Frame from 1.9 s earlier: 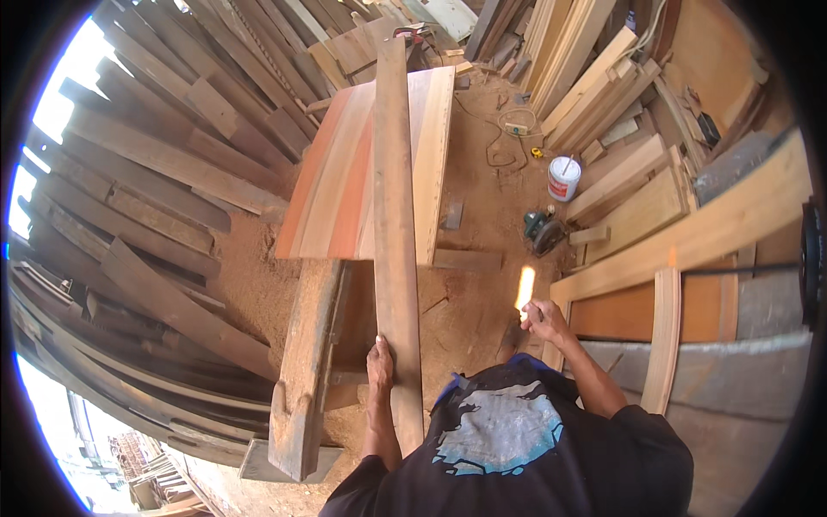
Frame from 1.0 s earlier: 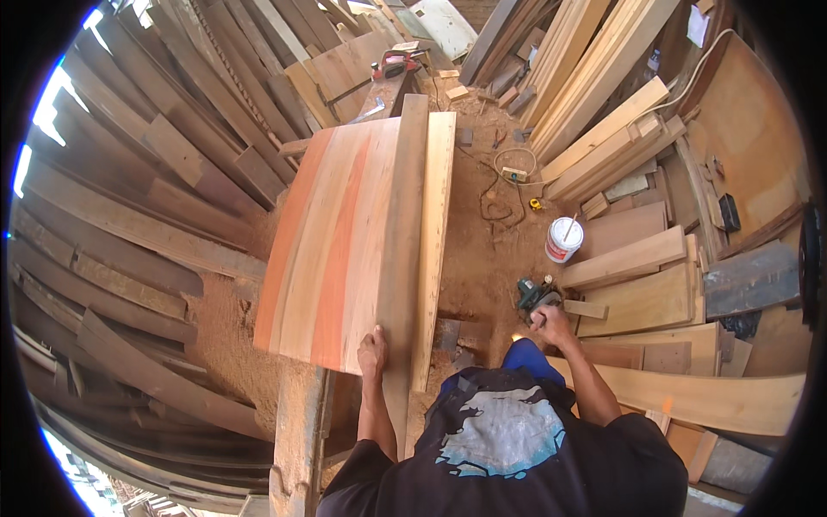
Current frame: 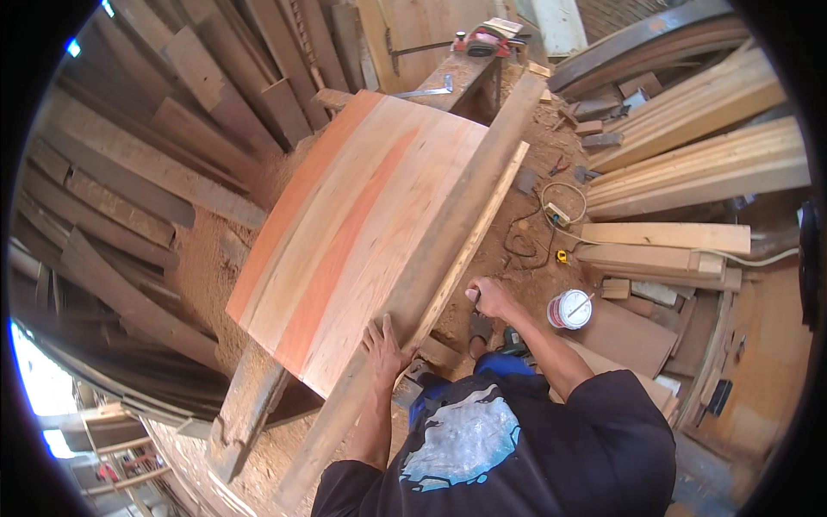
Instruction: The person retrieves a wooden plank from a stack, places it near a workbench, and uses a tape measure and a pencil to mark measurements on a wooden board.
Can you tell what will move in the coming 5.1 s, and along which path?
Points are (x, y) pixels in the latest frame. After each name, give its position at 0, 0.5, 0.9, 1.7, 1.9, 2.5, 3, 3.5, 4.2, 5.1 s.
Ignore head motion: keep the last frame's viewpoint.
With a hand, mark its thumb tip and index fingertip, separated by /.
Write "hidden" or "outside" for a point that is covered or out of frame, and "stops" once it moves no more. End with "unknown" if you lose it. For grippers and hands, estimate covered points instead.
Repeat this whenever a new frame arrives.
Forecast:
long grey-brown wooden plank: (424, 278) (382, 339) (376, 358) (374, 369) (372, 371) (357, 362) (364, 358) (353, 368) (346, 342) (354, 329)
dark pencil: (476, 299) (463, 280) (417, 290) (413, 286) (412, 285) (405, 275) (405, 281) (416, 288) (436, 247) (437, 273)
left hand: (414, 346)/(385, 315) (377, 395)/(342, 391) (343, 432)/(350, 429) (355, 424)/(362, 421) (356, 424)/(361, 421) (344, 410)/(348, 409) (384, 420)/(381, 415) (334, 431)/(336, 428) (322, 402)/(330, 405) (383, 493)/(399, 501)
right hand: (472, 292)/(474, 290) (449, 279)/(454, 278) (404, 286)/(402, 271) (403, 294)/(400, 280) (403, 293)/(399, 280) (395, 278)/(390, 268) (394, 282)/(389, 273) (409, 292)/(392, 271) (429, 253)/(413, 225) (434, 275)/(425, 246)

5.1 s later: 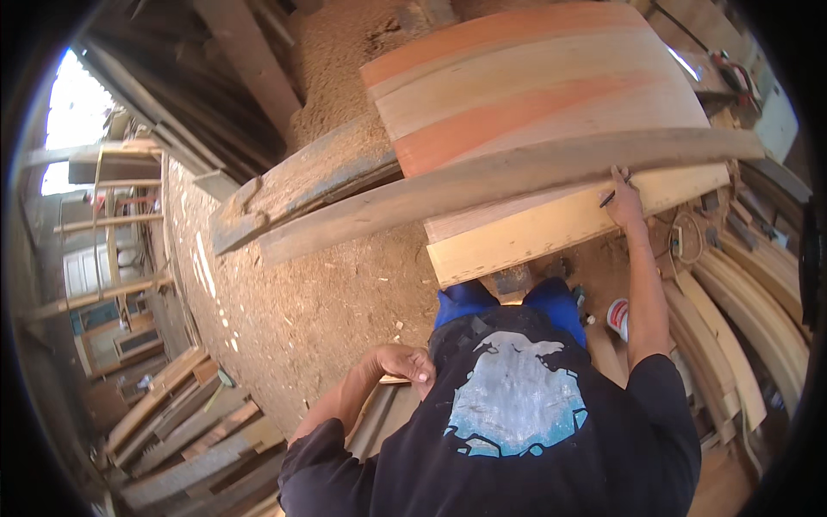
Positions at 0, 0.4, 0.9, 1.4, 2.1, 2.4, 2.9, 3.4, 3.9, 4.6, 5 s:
long grey-brown wooden plank: (485, 178) (475, 187) (472, 187) (502, 231) (464, 181) (400, 152) (355, 184) (314, 157) (381, 55) stops
dark pencil: (609, 198) (555, 279) (510, 319) (477, 290) (424, 245) (400, 225) hidden hidden hidden hidden hidden
left hand: (425, 376)/(429, 393) (414, 219)/(409, 172) (413, 226)/(415, 170) (398, 292)/(405, 233) (362, 307)/(342, 260) (335, 302)/(304, 263) (313, 329)/(286, 298) (265, 259)/(251, 227) (325, 208)/(307, 195) (439, 237)/(445, 239) (442, 234)/(438, 235)
right hand: (605, 196)/(617, 167) (551, 268)/(574, 251) (507, 312)/(523, 307) (564, 219)/(564, 218) (451, 192)/(450, 190) (394, 172)/(395, 169) (352, 217)/(353, 219) (376, 197)/(379, 190) (574, 279)/(574, 280) (510, 358)/(505, 360) (523, 345)/(520, 346)

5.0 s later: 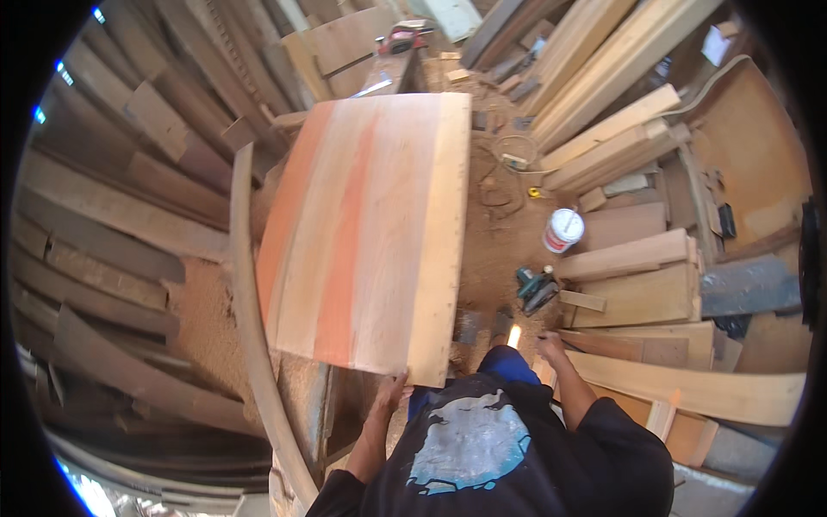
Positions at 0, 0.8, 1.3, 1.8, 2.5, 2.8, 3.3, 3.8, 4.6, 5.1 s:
yellow tape measure: (534, 193) (534, 193) (534, 193) (534, 193) (534, 193) (534, 193) (534, 193) (529, 202) (508, 147) (481, 133)
left hand: (405, 371)/(406, 374) (394, 372)/(402, 380) (388, 373)/(398, 373) (395, 379)/(399, 374) (397, 323)/(362, 333) (412, 181)/(387, 170) (411, 122)/(389, 114) unknown
right hand: (536, 339)/(536, 343) (533, 377)/(534, 381) (546, 334)/(546, 335) (555, 296)/(556, 297) (519, 228)/(518, 228) (513, 205)/(516, 207) (533, 203)/(538, 203) (526, 206)/(536, 206) (517, 147)/(513, 154) (479, 128)/(483, 134)

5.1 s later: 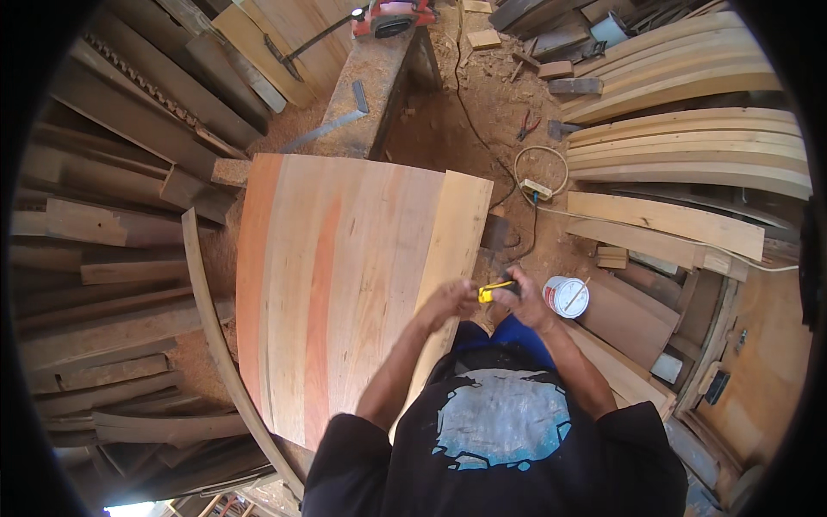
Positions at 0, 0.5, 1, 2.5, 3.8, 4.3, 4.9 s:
yellow tape measure: (495, 293) (458, 310) (464, 306) (512, 232) (514, 234) (513, 238) (522, 208)
dark pencil: hidden hidden hidden (523, 237) (528, 240) (527, 243) (531, 214)
left hand: (466, 280)/(477, 289) (438, 299)/(441, 307) (453, 299)/(444, 302) (420, 248)/(409, 217) (420, 242)/(419, 215) (419, 246)/(416, 218) (422, 213)/(419, 185)
right hand: (494, 294)/(501, 282) (453, 332)/(463, 306) (463, 320)/(456, 297) (517, 240)/(512, 225) (521, 241)/(516, 227) (521, 246)/(517, 233) (527, 215)/(524, 202)

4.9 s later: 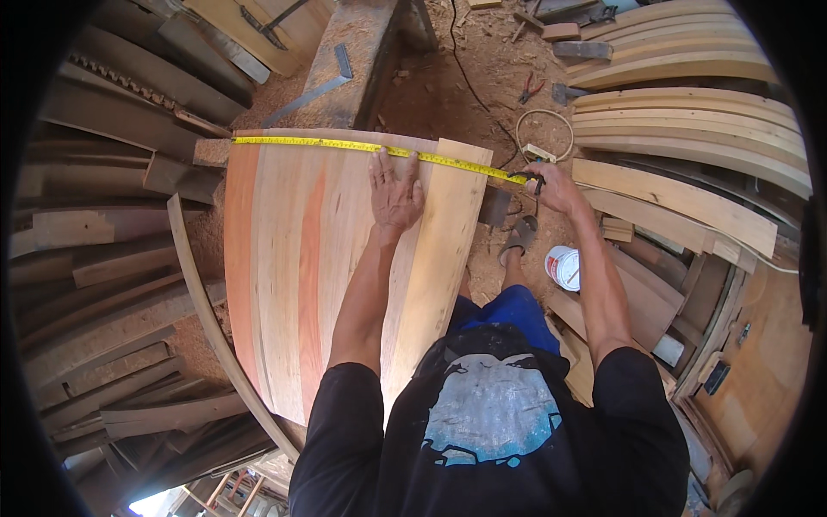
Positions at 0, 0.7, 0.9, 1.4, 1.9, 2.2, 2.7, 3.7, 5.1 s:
yellow tape measure: (527, 180) (533, 182) (531, 189) (486, 172) (499, 172) (488, 172) (493, 171) (487, 171) (486, 171)
dark pencil: (538, 186) (537, 176) (531, 176) (538, 175) (512, 199) stops
left hand: (417, 183)/(413, 153) (417, 187)/(412, 156) (419, 189)/(415, 156) (418, 187)/(413, 156) (466, 199)/(470, 170) stops
right hand: (533, 187)/(530, 172) (536, 185)/(527, 170) (530, 185)/(520, 174) (529, 157)/(532, 153) (494, 186)/(497, 182) (490, 186)/(491, 181) stops

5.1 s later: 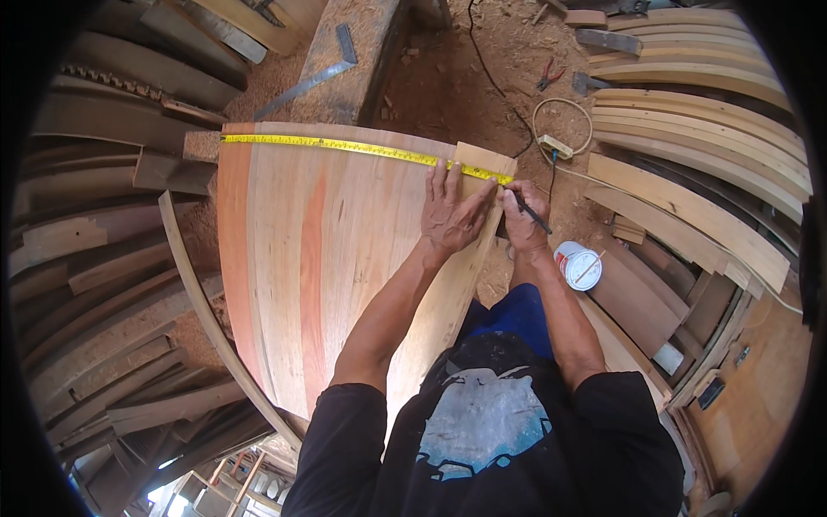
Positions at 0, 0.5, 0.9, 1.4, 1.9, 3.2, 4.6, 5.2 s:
yellow tape measure: (507, 180) (513, 180) (510, 179) (509, 179) (521, 182) (500, 255) (458, 349) (428, 393)
dark pencil: (531, 213) (535, 212) (536, 210) (536, 212) (546, 190) (518, 263) (466, 351) (437, 396)
left hand: (486, 205)/(493, 181) (486, 204)/(494, 182) (486, 204)/(494, 181) (486, 206)/(494, 181) (484, 208)/(491, 179) (451, 227)/(450, 223) (414, 355)/(387, 343) (403, 383)/(381, 373)
right hand: (508, 192)/(508, 189) (507, 192)/(509, 190) (507, 192)/(508, 191) (509, 191)/(509, 191) (539, 181)/(536, 161) (490, 268)/(494, 240) (449, 363)/(453, 345) (420, 400)/(422, 384)

